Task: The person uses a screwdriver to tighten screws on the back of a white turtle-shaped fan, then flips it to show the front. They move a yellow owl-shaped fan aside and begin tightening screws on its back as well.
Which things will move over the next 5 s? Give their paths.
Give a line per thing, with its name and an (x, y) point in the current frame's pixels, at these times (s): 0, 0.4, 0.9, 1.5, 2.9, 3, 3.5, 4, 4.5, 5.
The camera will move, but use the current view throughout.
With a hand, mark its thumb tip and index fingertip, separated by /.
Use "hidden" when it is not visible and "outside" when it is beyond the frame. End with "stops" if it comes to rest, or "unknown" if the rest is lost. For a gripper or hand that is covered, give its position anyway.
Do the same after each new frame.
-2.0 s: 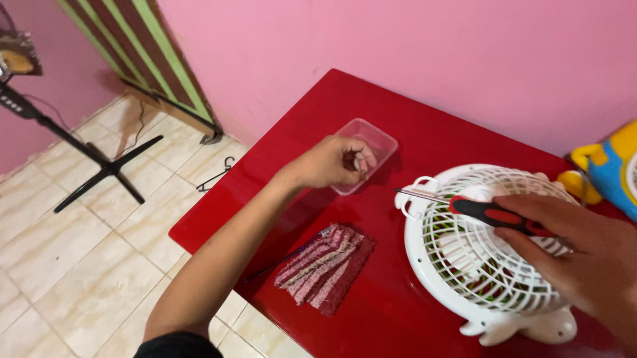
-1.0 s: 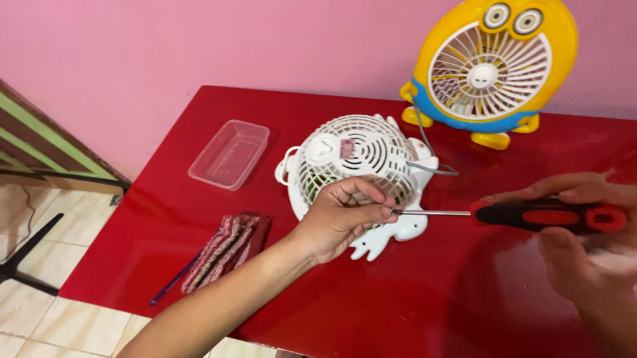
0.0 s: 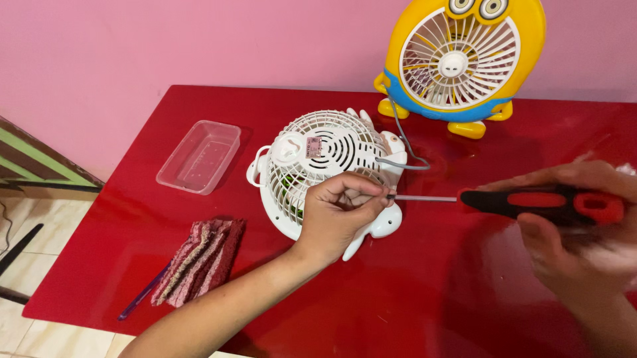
red and black screwdriver: (506, 201) (515, 187) (543, 158) (531, 155) (485, 177) (479, 178) (450, 175) (426, 173) (386, 177) (402, 171)
white turtle-shaped fan: (326, 176) (326, 176) (324, 179) (327, 177) (309, 171) (309, 172) (310, 171) (312, 172) (311, 179) (310, 178)
small metal screw: (390, 196) (396, 200) (421, 175) (418, 176) (397, 202) (393, 204) (376, 202) (374, 202) hidden hidden
left hand: (381, 203)/(379, 194) (403, 218)/(399, 172) (396, 175)/(406, 141) (356, 197)/(377, 186) (343, 214)/(359, 187) (344, 216)/(357, 180) (338, 223)/(358, 195) (341, 222)/(362, 195) (367, 204)/(366, 186) (398, 203)/(381, 177)
right hand: (516, 206)/(560, 181) (538, 188)/(583, 163) (581, 157)/(617, 130) (568, 154)/(603, 124) (504, 169)/(542, 142) (497, 172)/(534, 144) (460, 174)/(488, 133) (427, 184)/(435, 129) (387, 192)/(368, 138) (391, 178)/(396, 139)

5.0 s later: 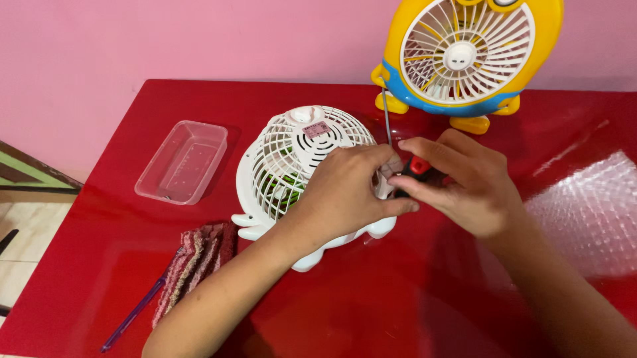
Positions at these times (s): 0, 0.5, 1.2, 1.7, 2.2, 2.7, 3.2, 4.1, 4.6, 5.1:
red and black screwdriver: (412, 174) (409, 182) (412, 183) (418, 181) (415, 179) (419, 179) (408, 184) (411, 179) (419, 178) (412, 188)
left hand: (410, 209)/(392, 181) (405, 201)/(390, 192) (406, 197)/(410, 166) (411, 203)/(411, 168) (409, 202)/(404, 176) (416, 208)/(402, 178) (415, 220)/(404, 179) (415, 209)/(401, 182) (417, 214)/(399, 182) (416, 208)/(406, 181)
right hand: (400, 181)/(408, 141) (412, 190)/(402, 153) (421, 195)/(413, 160) (434, 191)/(416, 156) (426, 195)/(416, 159) (404, 189)/(419, 160) (410, 198)/(404, 165) (406, 189)/(406, 167) (412, 190)/(431, 163) (423, 196)/(414, 168)

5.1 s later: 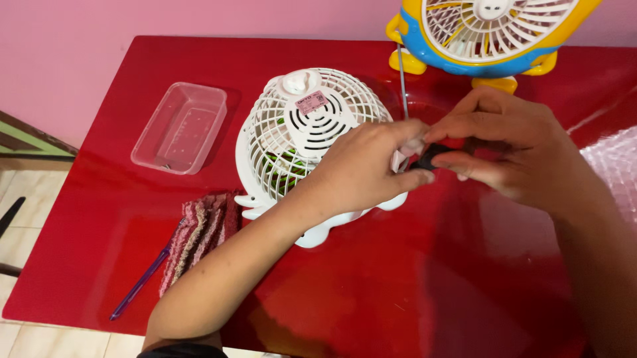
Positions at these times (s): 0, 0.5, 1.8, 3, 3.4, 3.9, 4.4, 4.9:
left hand: (430, 181)/(420, 151) (430, 182)/(423, 156) (436, 185)/(420, 148) (431, 187)/(414, 157) (424, 180)/(415, 160) (425, 183)/(404, 148) (420, 180)/(413, 144) (428, 181)/(403, 150)
right hand: (438, 168)/(430, 136) (460, 166)/(438, 130) (423, 161)/(435, 128) (448, 182)/(425, 140) (442, 165)/(442, 132) (444, 170)/(422, 132) (431, 161)/(440, 130) (441, 171)/(419, 141)

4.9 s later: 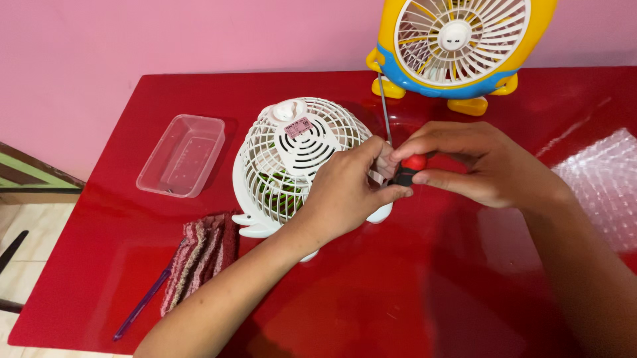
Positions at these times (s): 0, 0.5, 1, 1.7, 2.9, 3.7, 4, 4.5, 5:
red and black screwdriver: (405, 174) (399, 166) (408, 160) (454, 141) (400, 155) (222, 135) (248, 133) (307, 136) (342, 139)
white turtle-shaped fan: (308, 170) (308, 172) (307, 170) (307, 164) (314, 149) (309, 156) stops
left hand: (409, 194)/(385, 167) (406, 189)/(387, 153) (403, 187)/(401, 144) (341, 202)/(329, 183) (251, 200)/(217, 153) (187, 181)/(189, 179) (186, 177)/(189, 175) (182, 176)/(185, 175) (227, 171)/(228, 164)
right hand: (419, 185)/(397, 159) (393, 184)/(394, 153) (406, 174)/(410, 143) (463, 130)/(473, 95) (427, 143)/(426, 113) (250, 129)/(240, 101) (277, 128)/(269, 99) (343, 133)/(341, 101) (373, 135)/(374, 100)

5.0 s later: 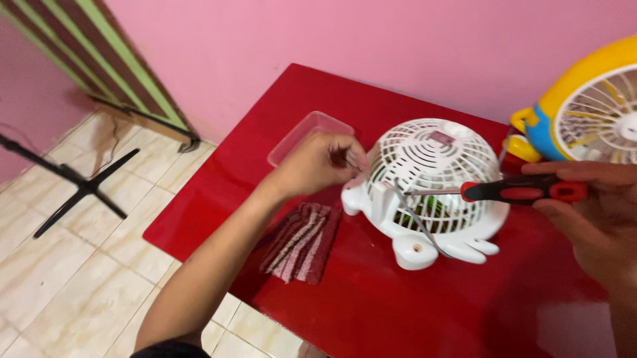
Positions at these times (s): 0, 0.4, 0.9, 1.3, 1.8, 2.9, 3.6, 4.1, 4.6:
red and black screwdriver: (498, 190) (608, 233) outside outside outside outside (582, 239) (551, 237) (543, 236)
small metal screw: hidden (450, 216) (481, 243) (486, 240) (489, 235) (488, 251) hidden hidden hidden
left hand: (357, 173)/(362, 167) (441, 219)/(452, 202) (473, 246)/(482, 228) (473, 246)/(482, 226) (476, 236)/(482, 222) (484, 261)/(488, 233) (476, 286)/(478, 278) (467, 290)/(465, 285) (468, 289)/(467, 284)
right hand: (539, 201)/(565, 168) outside outside outside outside (632, 278)/outside (569, 256)/(635, 184) (546, 260)/(568, 195) (534, 260)/(556, 195)

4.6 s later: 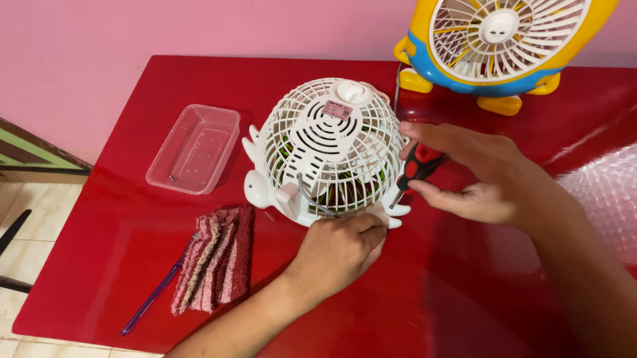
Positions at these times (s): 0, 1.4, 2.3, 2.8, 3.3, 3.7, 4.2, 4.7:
red and black screwdriver: (413, 170) (430, 174) (425, 176) (411, 178) (423, 184) (406, 165) (414, 165) (421, 182)
left hand: (379, 241)/(377, 237) (427, 205)/(395, 161) (421, 212)/(404, 179) (421, 216)/(408, 164) (408, 199)/(414, 170) (412, 197)/(406, 161) (413, 207)/(406, 164) (414, 200)/(411, 179)
right hand: (417, 194)/(407, 128) (403, 198)/(462, 175) (400, 194)/(436, 171) (422, 186)/(419, 156) (441, 190)/(422, 164) (397, 179)/(417, 152) (409, 179)/(427, 152) (437, 188)/(421, 165)

